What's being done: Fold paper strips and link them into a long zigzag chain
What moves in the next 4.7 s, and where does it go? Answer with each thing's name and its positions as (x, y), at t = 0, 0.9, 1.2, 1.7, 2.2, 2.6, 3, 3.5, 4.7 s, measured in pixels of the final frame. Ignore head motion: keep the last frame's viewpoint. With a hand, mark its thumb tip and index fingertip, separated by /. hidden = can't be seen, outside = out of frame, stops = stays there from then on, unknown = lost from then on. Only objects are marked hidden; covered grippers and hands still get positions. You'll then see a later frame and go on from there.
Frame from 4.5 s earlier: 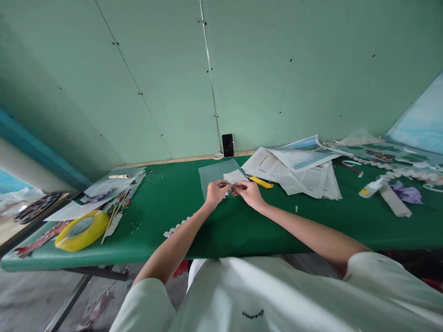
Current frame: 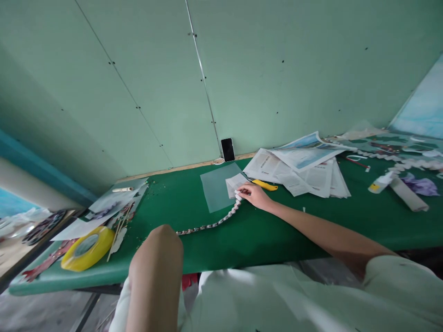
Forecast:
right hand: (238, 193)/(237, 193) (244, 187)/(241, 183) (246, 188)/(248, 181) (246, 191)/(248, 181) (245, 180)/(256, 187) (250, 175)/(253, 184) (254, 173)/(261, 183) (253, 173)/(262, 183) (250, 175)/(261, 183)

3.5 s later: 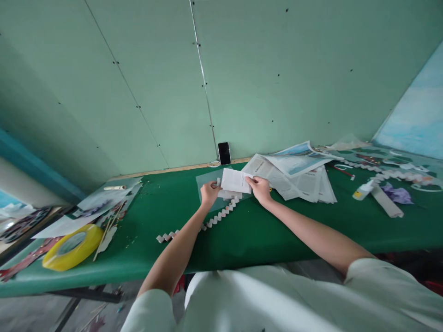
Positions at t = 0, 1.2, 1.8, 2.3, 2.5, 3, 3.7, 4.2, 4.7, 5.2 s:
left hand: (220, 185)/(218, 183) (214, 181)/(214, 180) (228, 184)/(225, 187) (225, 181)/(227, 182) (223, 185)/(225, 187) (227, 183)/(227, 178) (221, 187)/(222, 187) (222, 178)/(226, 183) (228, 185)/(227, 184) (228, 183)/(227, 191)
right hand: (247, 177)/(256, 187) (245, 178)/(254, 187) (242, 180)/(254, 188) (242, 182)/(242, 183) (244, 182)/(242, 180) (244, 181)/(243, 182) (243, 183)/(244, 183) (246, 180)/(244, 186) (240, 183)/(239, 184) (238, 184)/(241, 192)

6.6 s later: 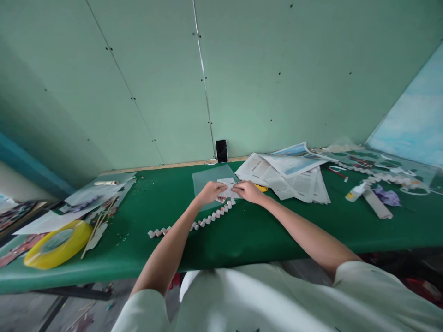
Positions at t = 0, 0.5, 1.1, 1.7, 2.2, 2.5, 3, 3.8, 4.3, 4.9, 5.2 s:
small printed paper strip: (230, 189) (230, 183) (229, 179) (229, 179) (230, 179) (230, 181) (229, 190) (234, 186) (239, 183) (237, 185) (233, 182)
left hand: (229, 187)/(226, 196) (223, 180)/(223, 187) (221, 176)/(222, 184) (224, 182)/(224, 179) (221, 181)/(224, 182) (223, 186)/(225, 186) (229, 187)/(230, 196) (235, 189)/(234, 197) (238, 190)/(235, 200) (235, 192)/(233, 201) (231, 185)/(230, 192)
right hand: (231, 189)/(237, 196) (241, 180)/(240, 187) (240, 178)/(240, 184) (242, 178)/(240, 180) (243, 178)/(242, 179) (243, 177)/(241, 180) (238, 184)/(235, 181) (237, 181)/(237, 189) (232, 186)/(235, 196) (248, 172)/(243, 177) (240, 180)/(239, 185)

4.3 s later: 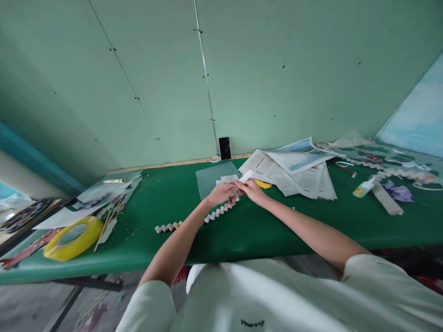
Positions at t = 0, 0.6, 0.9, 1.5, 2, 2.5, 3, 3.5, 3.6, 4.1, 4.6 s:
small printed paper strip: (242, 180) (240, 181) (236, 179) (234, 175) (233, 175) (236, 177) (239, 178) (241, 178) stops
left hand: (241, 187)/(239, 197) (238, 189)/(236, 198) (235, 181)/(233, 189) (227, 177)/(232, 172) (225, 176)/(230, 171) (229, 180)/(234, 179) (237, 187)/(239, 188) (240, 189)/(240, 193) (240, 188)/(240, 194) (238, 188)/(240, 193) (240, 188)/(238, 197)
right hand: (235, 183)/(239, 193) (251, 168)/(246, 174) (243, 177)/(242, 182) (244, 174)/(239, 171) (243, 175)/(238, 171) (244, 174)/(241, 175) (243, 176)/(239, 171) (238, 180)/(244, 189) stops

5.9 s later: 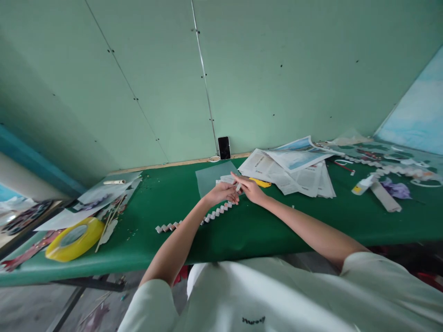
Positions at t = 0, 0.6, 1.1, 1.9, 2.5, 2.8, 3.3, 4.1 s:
right hand: (239, 183)/(231, 173) (240, 185)/(230, 185) (239, 184)/(229, 184) (239, 181)/(234, 183) (239, 180)/(239, 185) (236, 186)/(238, 188) (238, 181)/(239, 188) (237, 184)/(240, 192)

